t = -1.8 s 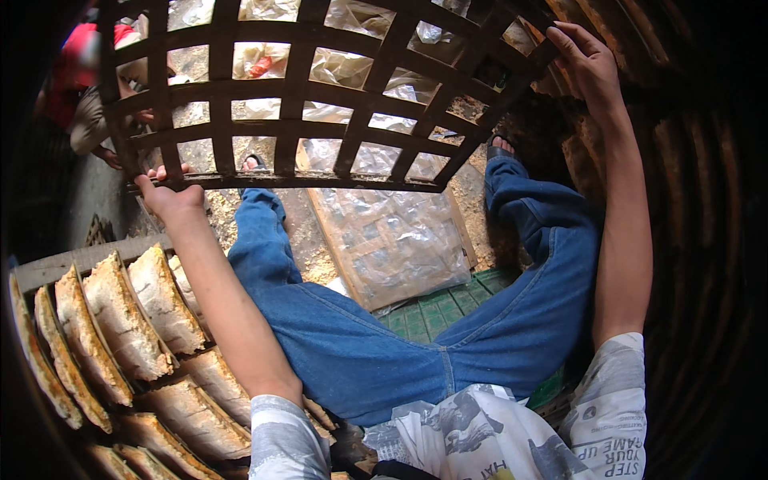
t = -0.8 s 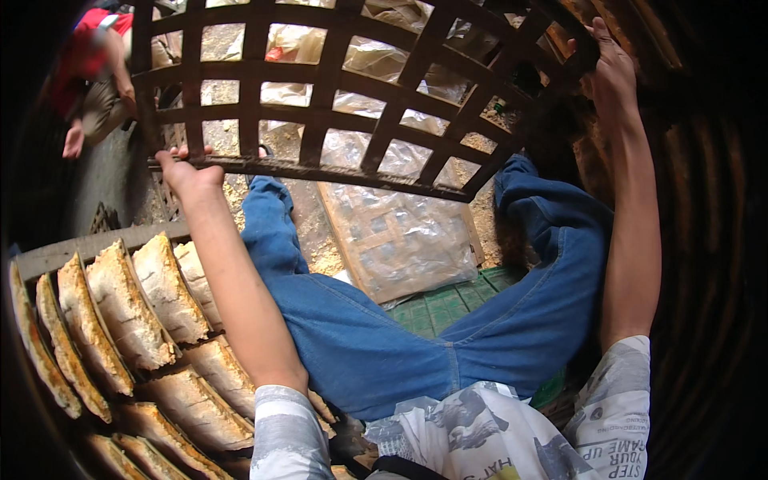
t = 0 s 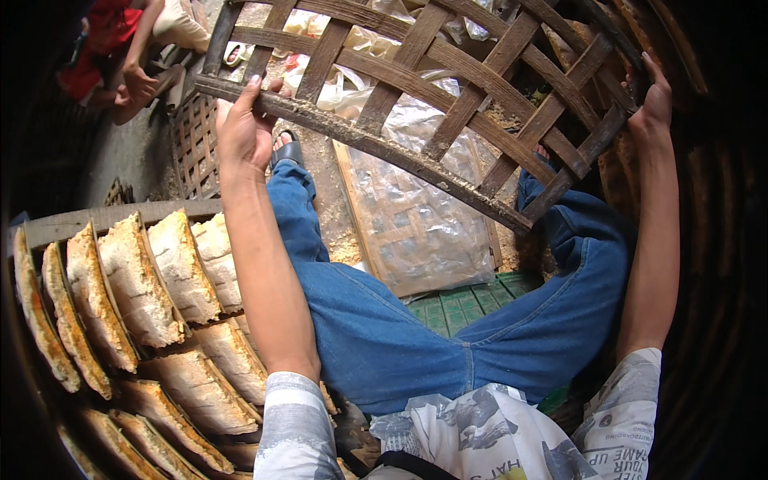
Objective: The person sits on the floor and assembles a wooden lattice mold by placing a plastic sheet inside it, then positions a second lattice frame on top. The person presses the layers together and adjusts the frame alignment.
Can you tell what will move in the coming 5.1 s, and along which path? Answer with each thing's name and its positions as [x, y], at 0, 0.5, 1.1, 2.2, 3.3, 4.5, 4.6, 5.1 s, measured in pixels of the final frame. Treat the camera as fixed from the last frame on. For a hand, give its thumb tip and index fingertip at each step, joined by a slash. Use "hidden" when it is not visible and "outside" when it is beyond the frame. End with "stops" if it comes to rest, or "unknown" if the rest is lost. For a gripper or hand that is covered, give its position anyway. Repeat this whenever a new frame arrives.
woven bamboo lattice tray: [426, 72] [432, 59] [457, 96] [443, 45] [452, 45] [441, 46] stops
left hand: [260, 79]/[246, 73] [299, 83]/[273, 72] [267, 82]/[254, 68] [347, 88]/[282, 57] [350, 81]/[305, 52] [304, 58]/[256, 51] [304, 58]/[257, 51] [309, 62]/[281, 42]
right hand: [642, 53]/[634, 53] [650, 58]/[644, 56] [638, 52]/[617, 42] [669, 71]/[657, 55] [662, 74]/[652, 62] [649, 67]/[639, 60] stops

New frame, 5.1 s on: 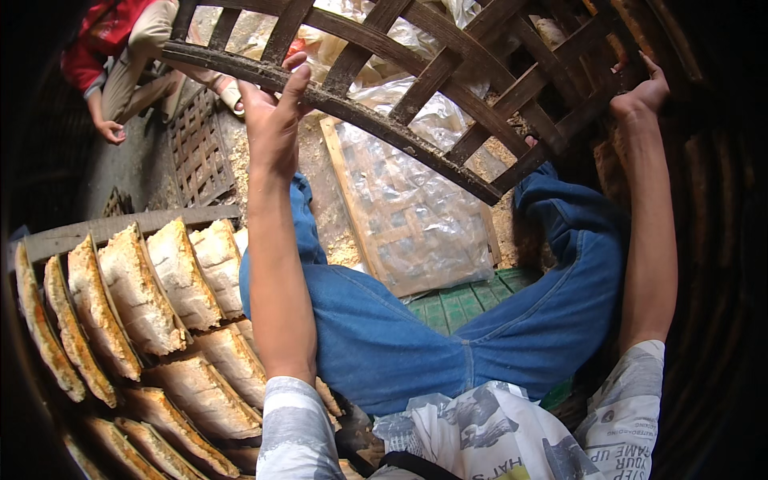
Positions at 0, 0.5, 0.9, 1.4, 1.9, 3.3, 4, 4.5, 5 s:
woven bamboo lattice tray: [426, 42] [430, 44] [430, 48] [424, 38] [425, 39] [444, 38] stops
left hand: [295, 68]/[267, 49] [301, 57]/[340, 68] [314, 71]/[350, 78] [363, 96]/[328, 85] [356, 83]/[320, 69] [397, 111]/[282, 61] [397, 130]/[278, 63] [385, 118]/[270, 67] [388, 124]/[274, 63]
right hand: [641, 54]/[634, 47] [643, 58]/[636, 49] [647, 56]/[639, 46] [656, 57]/[644, 43] [661, 61]/[647, 46] [644, 59]/[640, 52] stops

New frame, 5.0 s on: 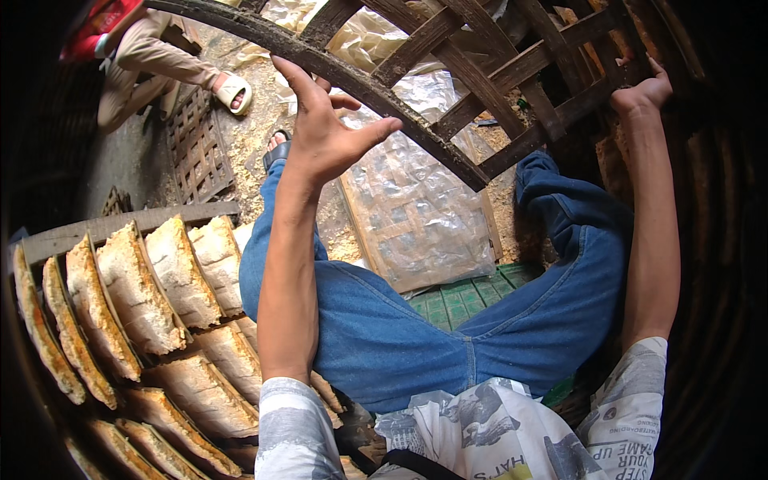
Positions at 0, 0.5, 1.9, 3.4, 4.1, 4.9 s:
woven bamboo lattice tray: [444, 34] [439, 31] [424, 35] [429, 33] [425, 35] [415, 35]
left hand: [390, 117]/[274, 56] [383, 113]/[270, 55] [367, 83]/[267, 79] [372, 75]/[268, 68] [365, 82]/[272, 62] [335, 69]/[303, 53]
right hand: [645, 55]/[643, 49] [647, 56]/[639, 46] [638, 53]/[621, 39] [638, 55]/[622, 40] [638, 53]/[621, 38] [657, 57]/[638, 40]

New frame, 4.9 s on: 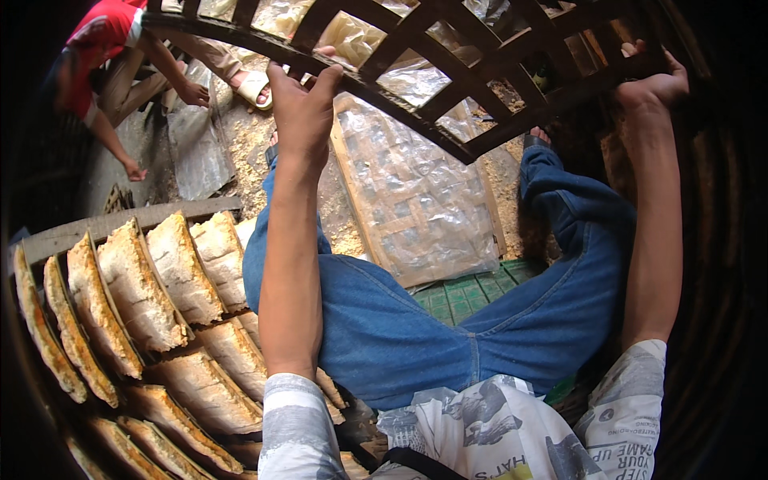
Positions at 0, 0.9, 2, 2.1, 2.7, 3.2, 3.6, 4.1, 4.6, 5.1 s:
woven bamboo lattice tray: [426, 26] [423, 19] [423, 95] [442, 101] [450, 91] [434, 89] [429, 82] [429, 69] [436, 70] [436, 68]
left hand: [344, 58]/[311, 42] [328, 60]/[334, 59] [268, 64]/[293, 62] [297, 56]/[321, 58] [333, 74]/[331, 76] [307, 68]/[308, 72] [298, 65]/[307, 67] [276, 55]/[304, 71] [312, 67]/[319, 72] [295, 53]/[320, 69]
right hand: [670, 58]/[650, 40] [690, 68]/[673, 52] [565, 33]/[556, 47] [572, 27]/[563, 41] [571, 21]/[566, 36] [558, 21]/[556, 40] [569, 19]/[561, 35] [586, 22]/[573, 37] stops

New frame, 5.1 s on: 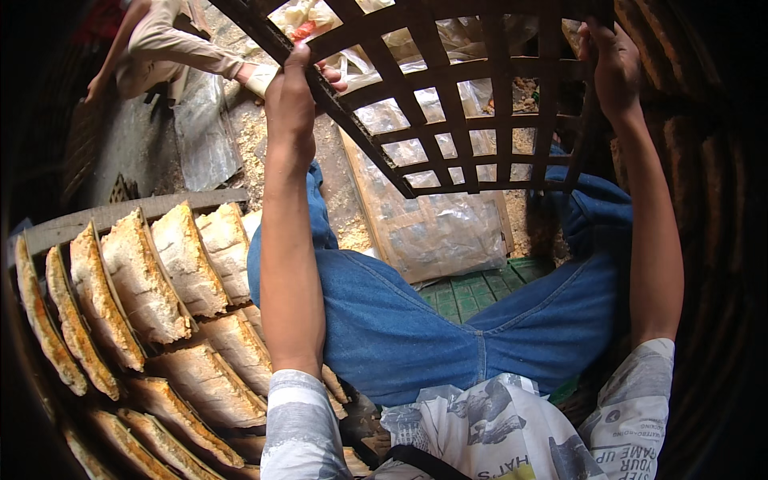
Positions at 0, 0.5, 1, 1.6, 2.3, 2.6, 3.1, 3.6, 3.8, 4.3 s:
woven bamboo lattice tray: [444, 64] [444, 66] [445, 66] [446, 69] [445, 75] [446, 75] [448, 75] [443, 78] [449, 85] [450, 110]
left hand: [301, 48]/[326, 64] [319, 63]/[329, 71] [319, 55]/[334, 71] [321, 55]/[332, 73] [321, 44]/[332, 77] [338, 49]/[332, 76] [342, 53]/[331, 69] [323, 46]/[327, 69] [349, 53]/[332, 69] [352, 53]/[324, 66]
right hand: [594, 21]/[583, 34] [593, 21]/[582, 33] [592, 23]/[581, 35] [589, 23]/[579, 34] [588, 21]/[577, 32] [588, 21]/[578, 32] [588, 21]/[577, 32] [583, 19]/[573, 31] [582, 19]/[573, 33] [565, 24]/[558, 36]

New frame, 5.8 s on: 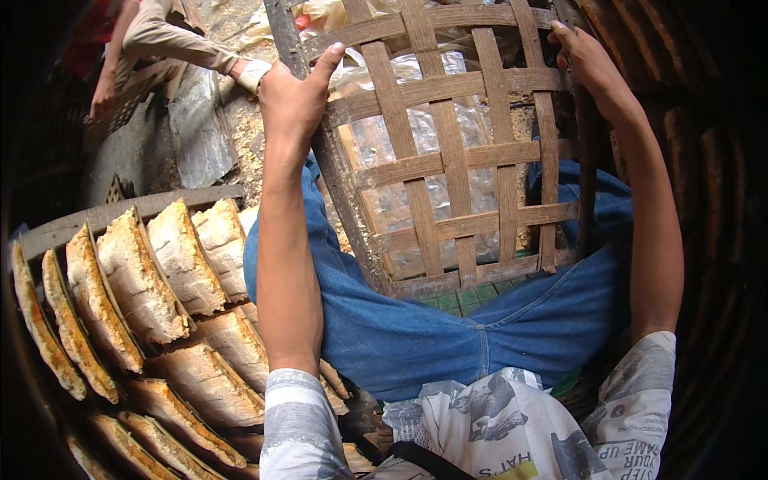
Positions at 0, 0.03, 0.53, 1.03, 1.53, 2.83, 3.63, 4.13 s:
woven bamboo lattice tray: [445, 116] [445, 117] [441, 112] [442, 107] [441, 108] [417, 55] [410, 51] [428, 134]
left hand: [339, 51]/[313, 69] [338, 51]/[312, 69] [342, 52]/[312, 69] [337, 49]/[311, 63] [341, 48]/[311, 68] [297, 39]/[407, 15] [315, 28]/[410, 11] [355, 44]/[325, 43]
right hand: [556, 23]/[553, 39] [556, 22]/[552, 37] [547, 26]/[550, 43] [546, 27]/[555, 45] [544, 26]/[551, 45] [422, 164]/[428, 120] [386, 162]/[390, 138] [537, 3]/outside

